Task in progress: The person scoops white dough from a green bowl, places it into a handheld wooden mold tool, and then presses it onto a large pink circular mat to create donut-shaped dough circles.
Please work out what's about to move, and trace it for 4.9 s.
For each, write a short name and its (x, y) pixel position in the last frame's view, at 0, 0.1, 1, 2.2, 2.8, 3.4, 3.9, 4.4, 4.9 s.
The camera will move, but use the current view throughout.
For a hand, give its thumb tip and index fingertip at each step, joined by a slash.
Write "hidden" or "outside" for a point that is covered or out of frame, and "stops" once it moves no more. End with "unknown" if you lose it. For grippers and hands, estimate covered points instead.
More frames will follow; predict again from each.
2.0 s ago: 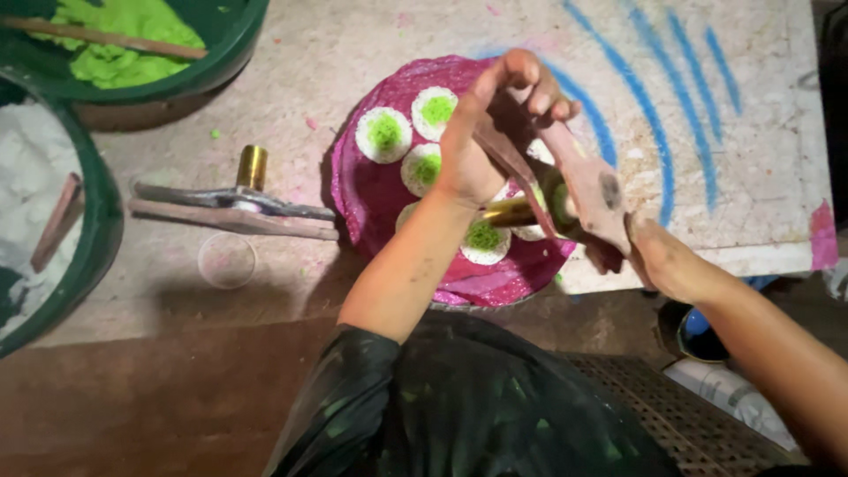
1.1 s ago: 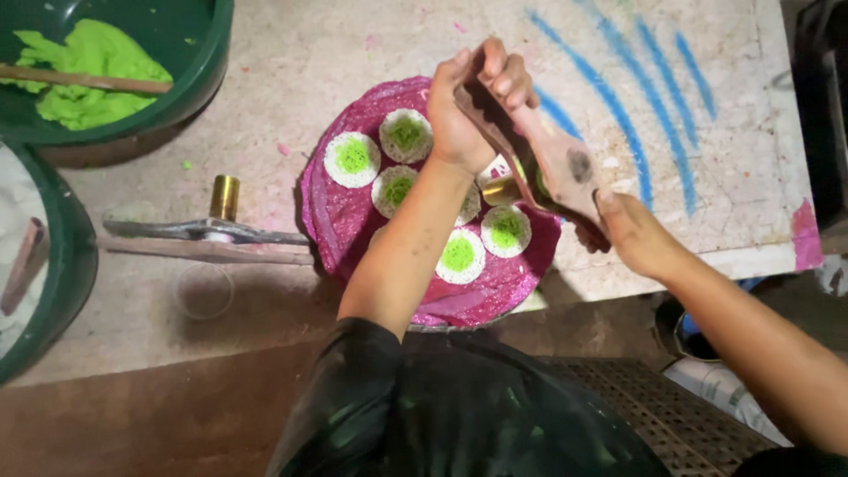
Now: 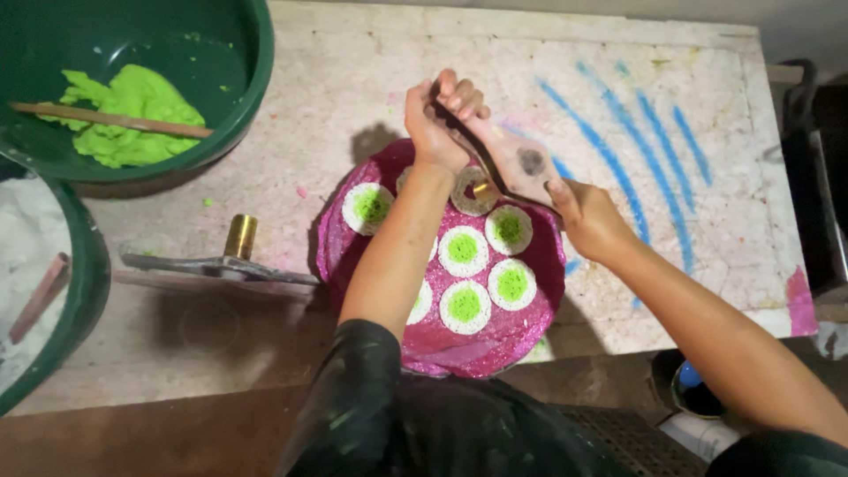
wooden press with brass nozzle and green dough: (513, 166) (505, 162) outside (374, 96) stops
pink mesh sheet with nine green-and-white dough circles: (444, 252) (444, 252) (444, 252) (494, 275) (558, 259) outside outside (722, 117) (722, 117)
left hand: (429, 72)/(443, 93) (424, 78)/(436, 97) (149, 194)/(182, 176) (387, 289)/(383, 263) (459, 262)/(469, 233) (697, 131)/(721, 110) (714, 85)/(731, 68) (763, 165)/(770, 159) (666, 76)/(681, 12)
right hand: (552, 181)/(556, 204) (541, 177)/(546, 198) (444, 28)/(436, 52) (576, 237)/(585, 225) (623, 215)/(629, 214) outside outside outside outside

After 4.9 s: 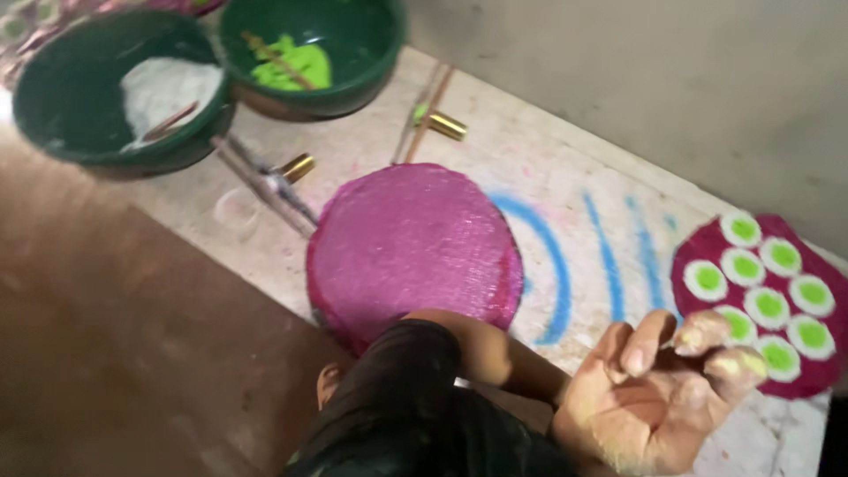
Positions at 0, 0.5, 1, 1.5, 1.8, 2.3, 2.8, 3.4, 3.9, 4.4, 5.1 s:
wooden press with brass nozzle and pink plunger: (274, 186) (274, 186) (274, 186) (274, 186) (274, 186) (258, 214) (180, 199) (5, 252) (110, 191) (6, 137) (8, 147)
thin white plastic ring: (237, 209) (237, 209) (266, 260) (212, 248) (333, 229) (352, 247) stops
spatula with reddish wooden handle: (170, 123) (170, 123) (170, 123) (170, 123) (170, 123) (170, 123) (170, 123) (170, 123) (170, 123) (192, 190) (188, 155)
left hand: (427, 124)/(454, 94) (363, 189)/(398, 163) (154, 225)/(155, 221) (139, 211)/(135, 201) (149, 202)/(144, 201) (135, 216)/(119, 205) (233, 262)/(246, 217) (123, 280)/(145, 281) (115, 205)/(153, 203) (54, 139)/(32, 128) (63, 146)/(43, 135)
right hand: (707, 377)/(720, 372) (274, 262)/(299, 255) (283, 267)/(275, 255) (213, 280)/(217, 265) (335, 250)/(333, 247) (300, 250)/(307, 218) (195, 268)/(230, 217) (37, 307)/(111, 314) (197, 140)/(179, 136) (187, 181)/(186, 160) (164, 158)/(167, 155)

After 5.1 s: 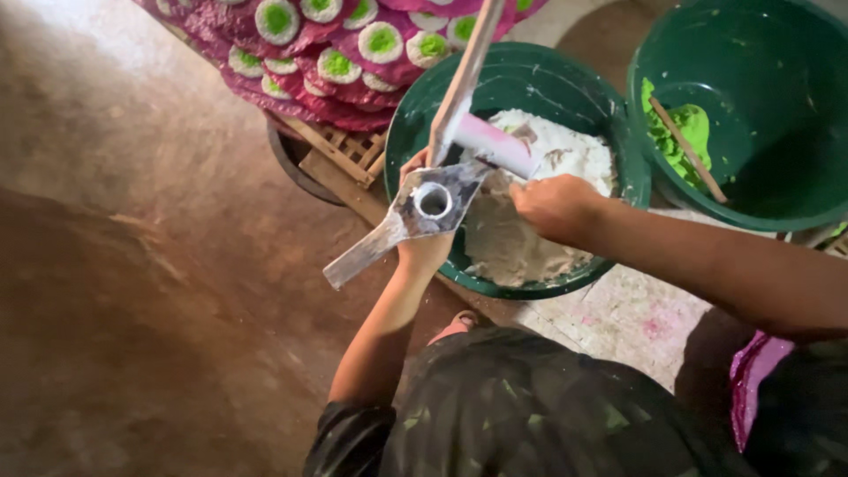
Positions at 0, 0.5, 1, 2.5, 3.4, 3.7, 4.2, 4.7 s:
wooden press with brass nozzle and pink plunger: (433, 196) (434, 198) (510, 241) (532, 172) (531, 220) (520, 229) (490, 219) (521, 192)
spatula with reddish wooden handle: (530, 188) (560, 241) (695, 213) (620, 224) (720, 233) (759, 206) (748, 223) (630, 217)
left hand: (469, 190)/(449, 169) (468, 184)/(446, 156) (519, 230)/(527, 189) (521, 168)/(494, 109) (510, 230)/(512, 203) (518, 227)/(518, 188) (493, 209)/(493, 171) (501, 184)/(502, 148)
right hand: (534, 205)/(526, 195) (578, 259)/(537, 244) (670, 229)/(634, 207) (606, 237)/(595, 212) (615, 254)/(601, 232) (695, 228)/(641, 210) (665, 241)/(642, 229) (628, 241)/(611, 205)

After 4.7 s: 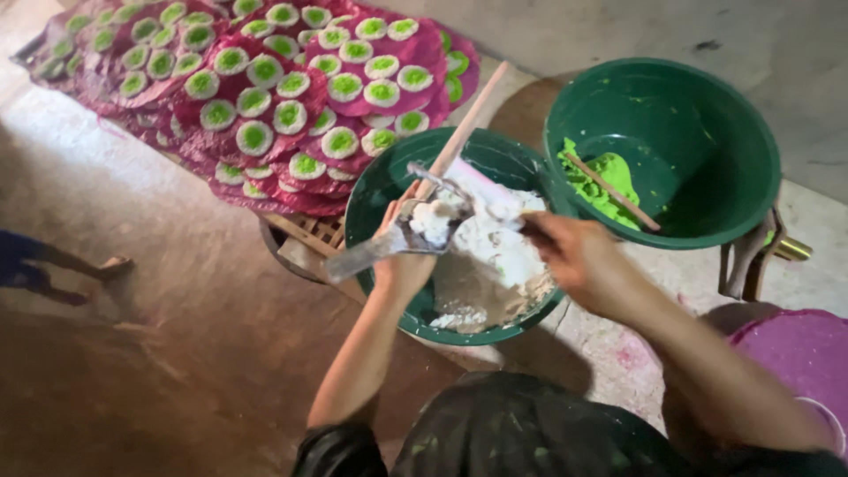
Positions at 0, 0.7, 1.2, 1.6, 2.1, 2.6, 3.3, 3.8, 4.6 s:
wooden press with brass nozzle and pink plunger: (424, 223) (435, 172) (623, 307) (752, 416) outside outside outside (838, 403) (829, 391)
thin white plastic ring: (819, 427) (819, 427) (819, 427) (819, 427) (794, 422) (776, 419) (769, 390) stops
spatula with reddish wooden handle: (543, 232) (517, 281) (497, 297) (481, 309) stops
left hand: (439, 226)/(431, 197) (450, 185)/(432, 141) (559, 330)/(582, 324) (676, 421)/(725, 414) outside/(832, 475) (747, 392)/(755, 375) (837, 326)/outside (768, 294)/(791, 290) (767, 280)/(783, 289)
right hand: (543, 251)/(523, 224) (515, 283)/(510, 263) (786, 290)/(783, 212) outside outside outside outside outside outside

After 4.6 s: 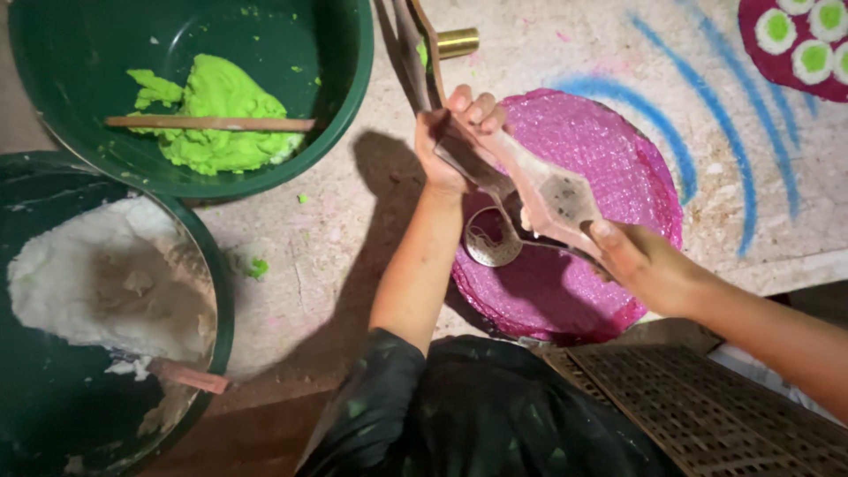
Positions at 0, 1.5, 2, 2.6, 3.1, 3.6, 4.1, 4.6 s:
wooden press with brass nozzle and pink plunger: (537, 209) (664, 226) (547, 159) (541, 140) (536, 159) (710, 203) (701, 256) (699, 258)
thin white plastic ring: (493, 236) (499, 171) (492, 179) (492, 179) (492, 179) (492, 179) (492, 179) (494, 201)
left hand: (437, 113)/(455, 115) (516, 185)/(499, 124) (429, 62)/(465, 69) (434, 56)/(460, 70) (441, 86)/(471, 83) (452, 168)/(452, 145) (483, 278)/(467, 218) (500, 222)/(487, 168)
right hand: (599, 221)/(606, 271) (716, 284)/(633, 244) (601, 168)/(593, 220) (588, 155)/(595, 200) (593, 175)/(593, 218) (763, 275)/(672, 236) (737, 323)/(659, 267) (732, 322)/(656, 293)

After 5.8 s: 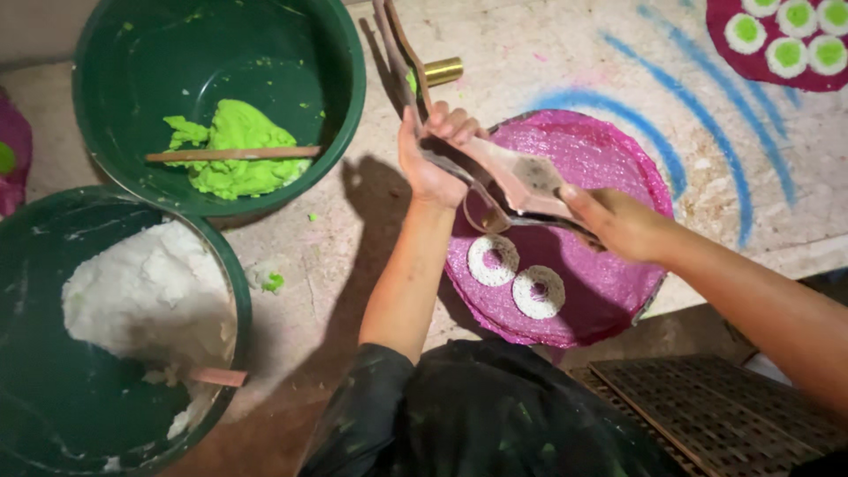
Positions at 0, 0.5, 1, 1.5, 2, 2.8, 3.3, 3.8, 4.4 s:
wooden press with brass nozzle and pink plunger: (517, 186) (525, 177) (505, 183) (667, 181) (698, 243) (701, 247) (703, 251) (708, 258) (696, 253)
left hand: (407, 111)/(434, 131) (429, 118)/(443, 136) (412, 115)/(427, 134) (516, 220)/(502, 180) (501, 211)/(512, 183) (486, 222)/(501, 206) (492, 203)/(503, 180) (490, 200)/(504, 189) (500, 232)/(481, 172)
right hand: (568, 192)/(579, 238) (564, 186)/(572, 209) (542, 193)/(548, 221) (706, 224)/(650, 237) (732, 301)/(667, 282) (727, 306)/(662, 283) (723, 314)/(661, 295) (727, 319)/(668, 298) (715, 313)/(655, 293)

